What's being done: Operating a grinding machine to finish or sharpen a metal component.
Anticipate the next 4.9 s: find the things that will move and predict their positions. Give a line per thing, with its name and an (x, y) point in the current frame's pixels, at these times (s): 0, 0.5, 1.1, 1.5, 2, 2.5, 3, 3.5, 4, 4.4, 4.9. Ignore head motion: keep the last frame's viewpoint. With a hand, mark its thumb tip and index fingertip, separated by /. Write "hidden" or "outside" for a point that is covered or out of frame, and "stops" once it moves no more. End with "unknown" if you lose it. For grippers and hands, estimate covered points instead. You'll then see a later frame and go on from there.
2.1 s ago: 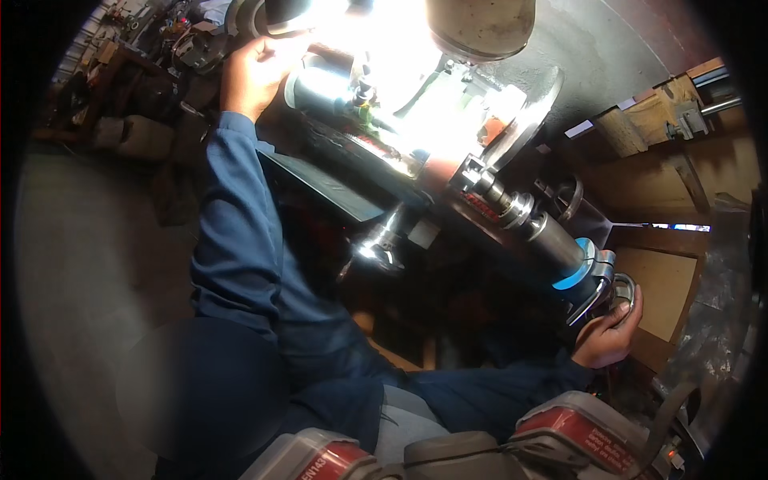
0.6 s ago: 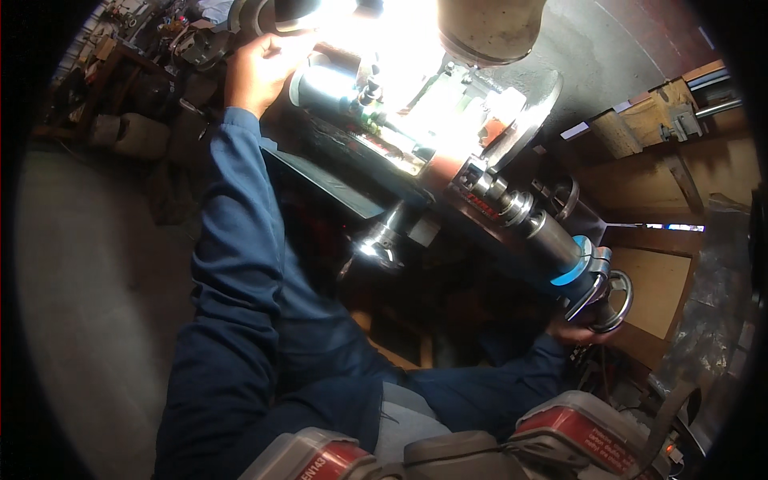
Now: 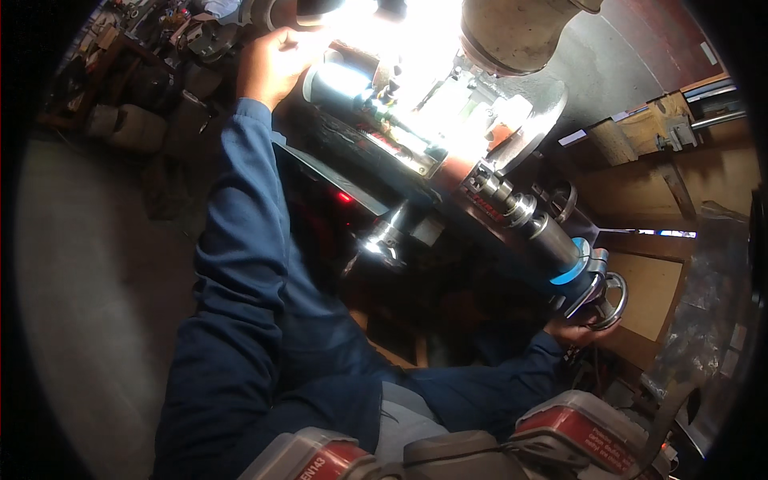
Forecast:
pivoting work carriage with steel spindles: (454, 170) (463, 167) (466, 167) (448, 174) (428, 163) (428, 161) (419, 151) (417, 154) (420, 155) (420, 159) (429, 158)
right hand: (592, 313)/(615, 316) (626, 277)/(633, 269) (621, 306)/(630, 300) (624, 272)/(629, 265) (620, 305)/(625, 296) (623, 290)/(627, 281) (624, 266)/(631, 266) (627, 272)/(632, 269) (622, 295)/(633, 284) (623, 281)/(628, 274) (628, 317)/(632, 301)

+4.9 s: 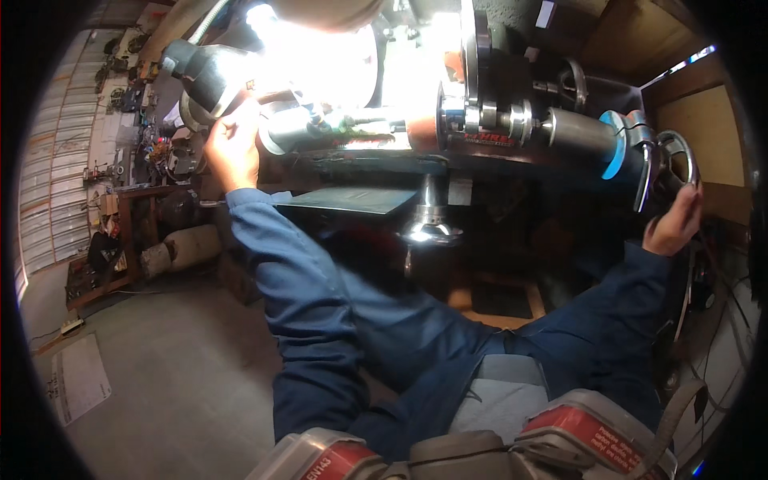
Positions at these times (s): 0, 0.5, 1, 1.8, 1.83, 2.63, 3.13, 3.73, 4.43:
spoked metal handwheel: (674, 164) (671, 162) (664, 165) (665, 160) (664, 160) (664, 149) (661, 157) (660, 156) (663, 165)
pivoting work carriage with steel spindles: (424, 124) (449, 125) (456, 124) (455, 126) (455, 126) (449, 128) (447, 128) (457, 114) (433, 113)
right hand: (704, 178)/(701, 155) (678, 134)/(684, 125) (694, 166)/(699, 155) (691, 154)/(695, 147) (692, 156)/(696, 149) (682, 132)/(683, 128) (685, 187)/(696, 177) (687, 111)/(702, 112) (667, 118)/(659, 119)

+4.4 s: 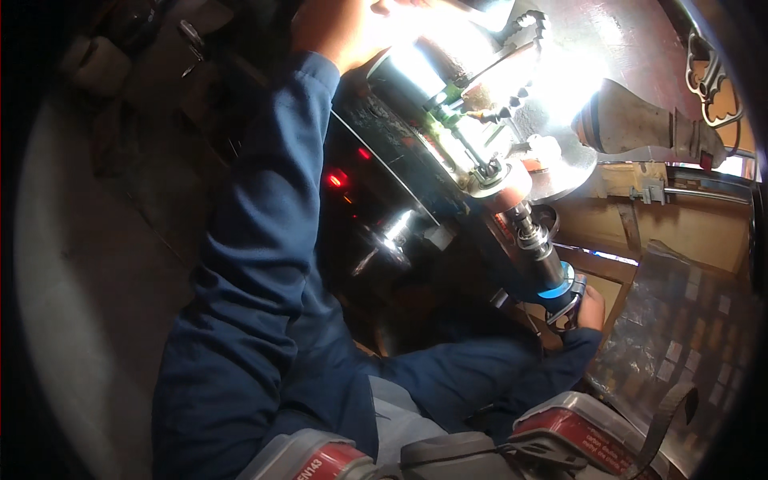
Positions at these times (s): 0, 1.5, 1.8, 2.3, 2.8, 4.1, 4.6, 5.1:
spoked metal handwheel: (569, 312) (567, 298) (586, 331) (574, 348) stops
steel vernier caliper: hidden hidden (535, 378) (515, 351) (533, 396) (439, 229) (427, 195) (442, 216)
pivoting work carriage with steel spindles: (504, 188) (482, 168) (405, 99) (361, 75) (405, 147) (506, 235) (503, 226) (508, 221)
left hand: (388, 10)/(380, 12) (388, 15)/(391, 5) outside outside (302, 11)/outside (357, 32)/(359, 6) (356, 35)/(360, 6) (358, 47)/(361, 15)
right hand: (581, 287)/(574, 283) (569, 263)/(566, 267) (566, 289)/(580, 292) (506, 362)/(510, 363) (524, 408)/(535, 396) (452, 261)/(413, 225) (414, 238)/(352, 239) (439, 259)/(375, 268)

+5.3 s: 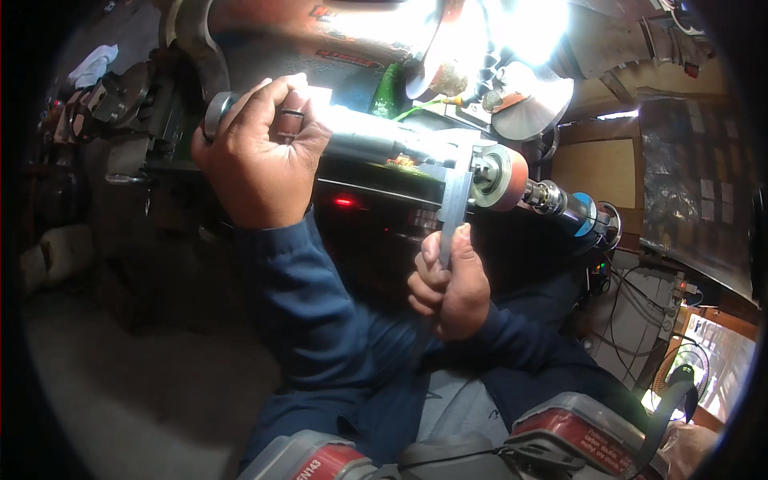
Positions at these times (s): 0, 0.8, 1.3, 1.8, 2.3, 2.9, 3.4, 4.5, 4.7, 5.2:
steel vernier caliper: (456, 194) (462, 190) (461, 190) (460, 190) (460, 190) (464, 192) (462, 190) (610, 273) (587, 269) hidden
pivoting work carriage with steel spindles: (502, 178) (503, 169) (500, 165) (499, 163) (498, 158) (501, 155) (499, 155) (405, 153) (391, 127) (420, 121)
left hand: (311, 106)/(294, 88) (329, 105)/(310, 84) (334, 102)/(316, 80) (336, 105)/(316, 83) (336, 109)/(318, 84) (326, 103)/(321, 83) (341, 104)/(325, 82) (263, 102)/(253, 94) (246, 82)/(250, 64) (284, 40)/(282, 24)

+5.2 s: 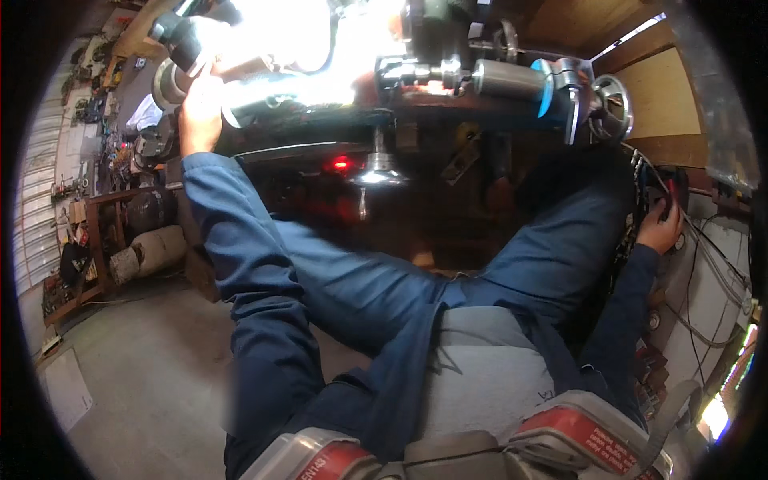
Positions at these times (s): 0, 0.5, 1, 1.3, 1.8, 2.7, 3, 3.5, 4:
pivoting work carriage with steel spindles: (365, 82) (387, 79) (393, 77) (392, 77) (392, 80) (386, 74) stops
left hand: (212, 84)/(213, 72) (214, 80)/(212, 65) (214, 81)/(213, 69) (216, 82)/(214, 71) (221, 80)/(215, 73) (232, 65)/(231, 57) (231, 69)/(226, 59) (232, 78)/(225, 74) (234, 77)/(226, 76)
right hand: (662, 198)/(670, 193) (389, 192)/(385, 172) (387, 187)/(380, 163) unknown

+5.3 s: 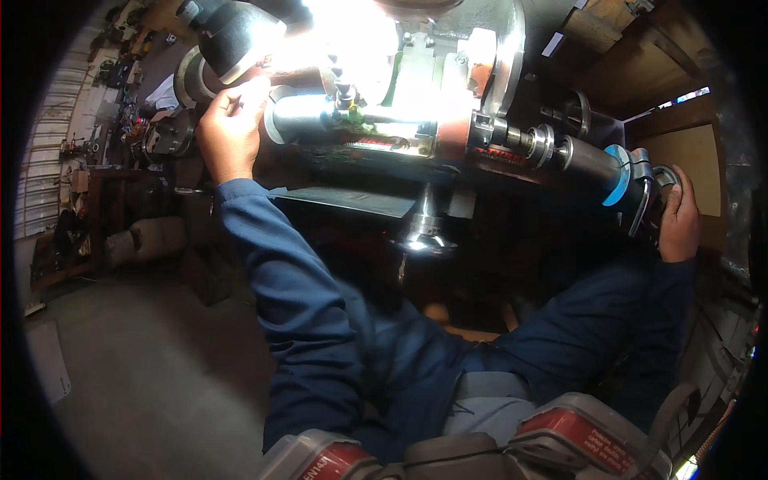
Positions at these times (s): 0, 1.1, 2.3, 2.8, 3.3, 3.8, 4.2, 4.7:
pivoting work carriage with steel spindles: (454, 133) (462, 129) (420, 133) (399, 136) (410, 140) (413, 141) (408, 145) (451, 127)
left hand: (263, 91)/(253, 87) (257, 98)/(251, 91) (240, 88)/(247, 83) (230, 85)/(243, 79) (238, 87)/(244, 83) (246, 93)/(248, 89) (230, 94)/(241, 92) (242, 88)/(252, 87)
right hand: (679, 185)/(677, 165) (652, 166)/(657, 182) (638, 159)/(643, 173) (645, 159)/(649, 173) (654, 168)/(657, 182) (659, 168)/(659, 182) (666, 163)/(658, 165) (680, 187)/(679, 168)

